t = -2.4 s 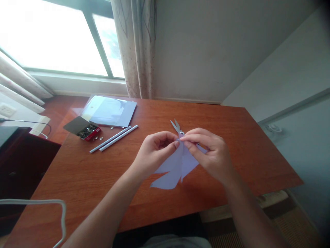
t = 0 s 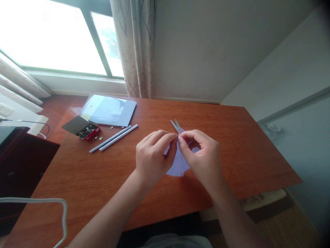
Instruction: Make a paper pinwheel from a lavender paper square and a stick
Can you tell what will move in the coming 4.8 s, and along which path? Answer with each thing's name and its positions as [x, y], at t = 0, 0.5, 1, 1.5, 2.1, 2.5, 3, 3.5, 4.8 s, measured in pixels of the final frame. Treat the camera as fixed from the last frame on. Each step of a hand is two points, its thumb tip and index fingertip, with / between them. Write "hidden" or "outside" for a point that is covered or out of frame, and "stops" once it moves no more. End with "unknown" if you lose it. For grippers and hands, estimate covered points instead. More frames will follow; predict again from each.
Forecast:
lavender paper square: [179, 158] [180, 157] [184, 160] [180, 171] [183, 168] [183, 164] [185, 165] [183, 159] [179, 167]
black and white scissors: [178, 130] [178, 130] [178, 130] [178, 130] [178, 130] [183, 133] [188, 134] [250, 122] [200, 142]
right hand: [181, 139]/[179, 143] [184, 139]/[175, 140] [191, 141]/[183, 137] [185, 142]/[183, 137] [187, 135]/[185, 132] [187, 142]/[187, 138] [191, 146]/[189, 141] [243, 143]/[229, 131] [202, 159]/[197, 141]

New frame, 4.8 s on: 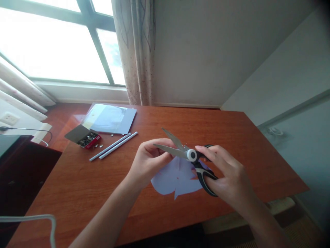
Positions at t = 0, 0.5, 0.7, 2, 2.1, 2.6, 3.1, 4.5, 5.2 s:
lavender paper square: [177, 176] [176, 177] [177, 176] [177, 167] [176, 168] [178, 171] [178, 172] [175, 172] [175, 176]
black and white scissors: [192, 155] [192, 155] [192, 155] [180, 137] [179, 137] [178, 137] [183, 137] [179, 143] [179, 143]
left hand: [179, 153]/[177, 150] [179, 154]/[178, 150] [179, 153]/[179, 150] [171, 145]/[169, 144] [173, 145]/[170, 145] [175, 148]/[173, 147] [175, 149]/[174, 148] [181, 150]/[178, 147] [181, 152]/[179, 150]
right hand: [201, 167]/[195, 149] [200, 167]/[195, 148] [202, 166]/[196, 148] [184, 148]/[184, 138] [184, 148]/[183, 139] [182, 149]/[181, 142] [189, 147]/[183, 145] [180, 152]/[175, 151] [178, 154]/[174, 158]

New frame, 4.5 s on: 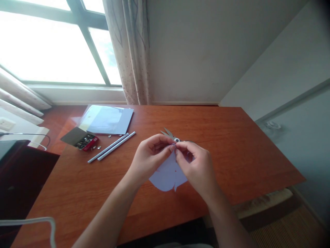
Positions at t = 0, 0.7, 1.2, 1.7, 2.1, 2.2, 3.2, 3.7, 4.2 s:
lavender paper square: [173, 169] [173, 173] [173, 172] [176, 169] [180, 163] [180, 165] [182, 165] [180, 160] [184, 157]
left hand: [178, 148]/[175, 145] [178, 149]/[176, 148] [176, 146]/[174, 149] [175, 143]/[171, 138] [178, 150]/[175, 156] [179, 151]/[175, 157] [179, 150]/[174, 155] [174, 143]/[169, 149] [174, 144]/[173, 149]
right hand: [177, 150]/[173, 149] [175, 152]/[171, 156] [176, 153]/[173, 157] [180, 150]/[178, 154] [184, 145]/[183, 148] [185, 145]/[184, 145] [203, 141]/[201, 139] [202, 156]/[201, 155] [205, 151]/[204, 153]

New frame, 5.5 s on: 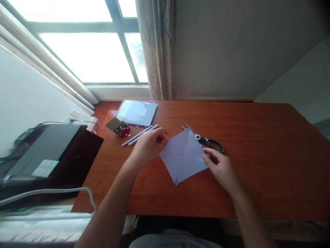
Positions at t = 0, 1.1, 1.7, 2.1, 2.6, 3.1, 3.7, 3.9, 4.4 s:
small metal thumbtack: hidden hidden hidden [176, 151] [188, 157] [188, 168] [189, 163] stops
left hand: [165, 140]/[169, 137] [131, 135]/[129, 136] [131, 134]/[130, 135] [175, 150]/[174, 152] [188, 158]/[186, 160] [190, 168]/[187, 166] [186, 164]/[188, 164] stops
right hand: [203, 155]/[201, 151] [207, 149]/[203, 149] [207, 148]/[203, 150] [199, 154]/[196, 152] [188, 161]/[187, 158] [189, 174]/[192, 173] [190, 165]/[192, 166] stops

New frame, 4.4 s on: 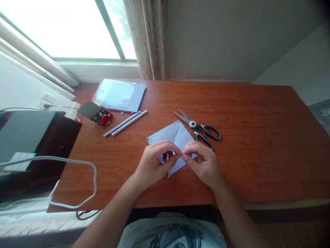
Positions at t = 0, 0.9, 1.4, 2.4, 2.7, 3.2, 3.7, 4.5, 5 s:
small metal thumbtack: [181, 154] [181, 154] [180, 153] [176, 147] [176, 148] [174, 148] [175, 149] [174, 147] [174, 146]
left hand: [178, 156]/[180, 158] [177, 155]/[179, 156] [177, 155]/[179, 156] [172, 149]/[174, 150] [172, 150]/[174, 150] [171, 150]/[174, 151] [172, 151]/[174, 152] [173, 149]/[172, 149] [173, 148]/[173, 148]
right hand: [182, 156]/[183, 158] [182, 155]/[183, 157] [182, 154]/[183, 157] [204, 142]/[203, 141] [210, 151]/[205, 145] [202, 151]/[198, 151] [191, 141]/[189, 141] [181, 141]/[175, 142] [180, 144]/[175, 145]

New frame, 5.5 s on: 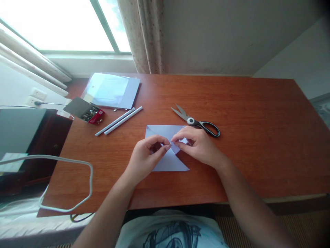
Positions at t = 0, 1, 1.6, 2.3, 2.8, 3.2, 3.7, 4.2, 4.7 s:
lavender paper square: [169, 147] [168, 148] [168, 147] [160, 154] [162, 154] [171, 151] [170, 156] stops
small metal thumbtack: [171, 145] [170, 145] [170, 147] [162, 167] [158, 165] [165, 162] [170, 156] stops
left hand: [171, 147]/[169, 148] [170, 145]/[168, 146] [168, 147]/[168, 147] [158, 166]/[159, 169] [153, 165]/[156, 167] [159, 163]/[162, 165] [166, 158]/[168, 158] stops
right hand: [176, 142]/[172, 144] [176, 144]/[172, 146] [191, 128]/[187, 127] [186, 135]/[179, 138] [187, 144]/[186, 147] [184, 143]/[177, 144] [177, 151]/[170, 148] [176, 153]/[169, 152] [176, 154]/[170, 154]

